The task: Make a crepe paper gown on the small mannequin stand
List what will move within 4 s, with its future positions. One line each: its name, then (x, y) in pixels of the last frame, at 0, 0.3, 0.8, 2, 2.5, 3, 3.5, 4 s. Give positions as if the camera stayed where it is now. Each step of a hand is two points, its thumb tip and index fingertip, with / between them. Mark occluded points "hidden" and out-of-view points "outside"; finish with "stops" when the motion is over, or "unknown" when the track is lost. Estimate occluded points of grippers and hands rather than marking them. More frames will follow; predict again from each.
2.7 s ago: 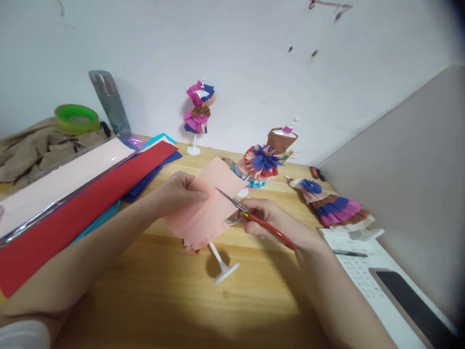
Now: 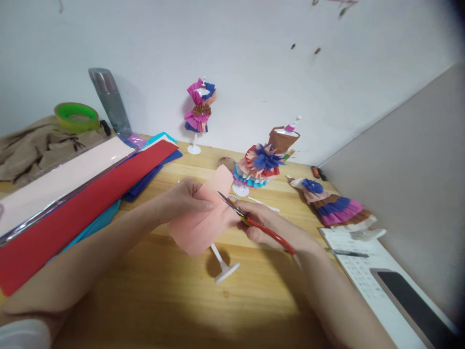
peach crepe paper piece: (204, 217) (204, 219) (204, 220) (204, 225) (204, 225) (203, 225) (202, 226) (203, 230)
red-handled scissors: (254, 224) (252, 223) (250, 222) (250, 225) (248, 224) stops
right hand: (249, 237)/(233, 225) (248, 236)/(233, 225) (245, 235)/(238, 225) (247, 238)/(232, 226) (240, 233)/(232, 228) (241, 233)/(240, 228) (239, 230)/(246, 226) (241, 234)/(244, 228)

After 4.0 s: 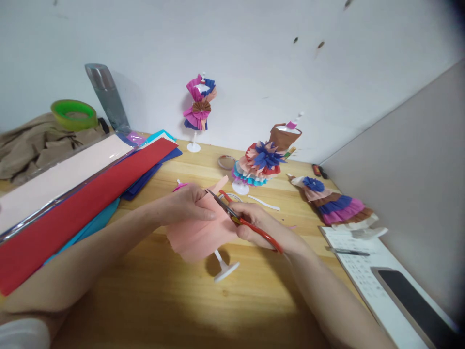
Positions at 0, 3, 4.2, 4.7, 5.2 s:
peach crepe paper piece: (202, 230) (200, 225) (198, 212) (195, 215) (192, 223)
red-handled scissors: (245, 223) (243, 223) (264, 271) (254, 266) (255, 271)
left hand: (217, 219)/(211, 226) (217, 216)/(215, 220) (211, 198)/(212, 198) (210, 197)/(212, 197) (211, 206)/(201, 211)
right hand: (241, 234)/(244, 227) (228, 233)/(240, 226) (259, 273)/(241, 238) (267, 269)/(249, 237) (200, 199)/(211, 201)

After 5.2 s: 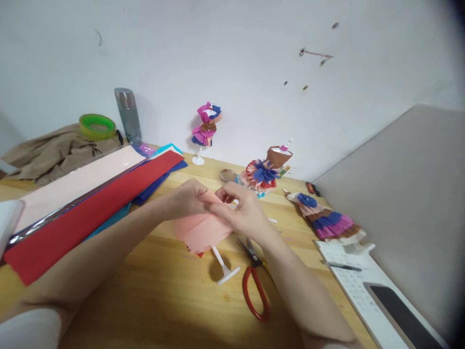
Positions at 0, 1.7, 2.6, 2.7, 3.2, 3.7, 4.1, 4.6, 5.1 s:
peach crepe paper piece: (203, 224) (209, 175) (219, 188) (220, 188) (217, 187) stops
left hand: (220, 210)/(210, 215) (202, 164)/(197, 177) (204, 160)/(202, 185) (210, 171)/(208, 184) (215, 189)/(211, 184) (214, 186)/(209, 180) (216, 184)/(212, 180) (213, 182)/(210, 180) (207, 169)/(208, 171)
right hand: (211, 203)/(219, 206) (232, 185)/(232, 191) (229, 182)/(228, 183) (231, 181)/(229, 183) (234, 179)/(230, 187) (227, 185)/(227, 186) (229, 185)/(227, 185) (230, 184)/(234, 190) (231, 186)/(237, 192)

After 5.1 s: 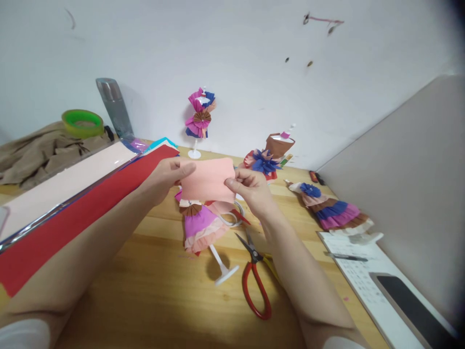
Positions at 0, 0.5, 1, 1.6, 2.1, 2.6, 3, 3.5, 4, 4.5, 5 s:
peach crepe paper piece: (208, 179) (206, 219) (206, 213) (202, 182) (207, 181) (208, 186) (209, 187) (206, 189) (207, 212) (206, 205) (207, 195)
left hand: (196, 165)/(200, 167) (209, 213)/(216, 193) (209, 204)/(203, 202) (203, 174)/(198, 171) (201, 177)/(199, 173) (196, 173)/(197, 169) (190, 176)/(194, 175) (180, 181)/(194, 180) (209, 193)/(206, 194) (210, 192)/(202, 197) (207, 183)/(204, 191)
right hand: (224, 182)/(231, 188) (213, 202)/(229, 210) (214, 201)/(231, 207) (212, 189)/(210, 185) (219, 182)/(222, 184) (229, 180)/(228, 172) (228, 184)/(227, 181) (232, 185)/(221, 184) (217, 189)/(218, 204) (220, 180)/(216, 183) (210, 187)/(215, 190)

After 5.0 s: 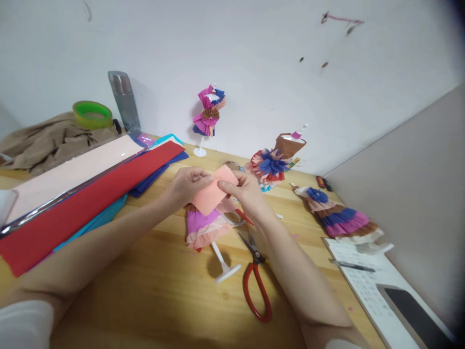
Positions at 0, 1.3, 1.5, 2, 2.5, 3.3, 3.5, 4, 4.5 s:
peach crepe paper piece: (213, 190) (189, 260) (193, 259) (194, 262) (199, 264) (201, 266) (202, 266) (202, 266) (206, 260)
left hand: (213, 178)/(209, 186) (198, 248)/(194, 254) (193, 251)/(190, 245) (195, 252)/(193, 252) (196, 257)/(192, 259) (194, 248)/(193, 261) (197, 253)/(189, 269) (196, 255)/(188, 267) (191, 261)/(197, 266)
right hand: (217, 182)/(221, 186) (199, 260)/(197, 264) (203, 259)/(199, 260) (203, 251)/(202, 254) (206, 249)/(204, 254) (219, 256)/(198, 254) (218, 255)/(196, 252) (214, 251)/(195, 251) (211, 248)/(200, 250)

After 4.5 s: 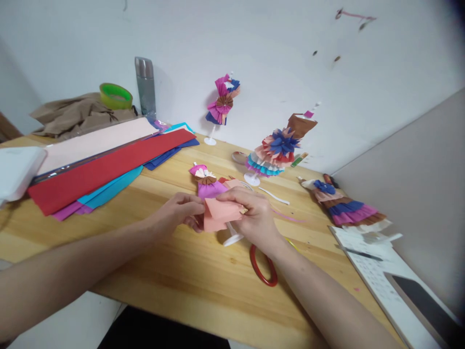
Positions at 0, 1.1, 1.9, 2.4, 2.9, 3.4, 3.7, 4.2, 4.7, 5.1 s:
left hand: (207, 210)/(211, 219) (207, 211)/(207, 218) (213, 203)/(205, 220) (210, 203)/(202, 218) (211, 203)/(204, 221) (217, 215)/(209, 219) (217, 206)/(209, 221) (217, 217)/(208, 222) (217, 218)/(211, 221) (217, 223)/(208, 229)
right hand: (224, 206)/(214, 205) (225, 211)/(211, 208) (224, 213)/(210, 209) (231, 209)/(210, 196) (212, 213)/(209, 197) (215, 205)/(213, 197) (215, 206)/(219, 207) (214, 209)/(222, 215) (218, 204)/(222, 205) (219, 200)/(222, 204)

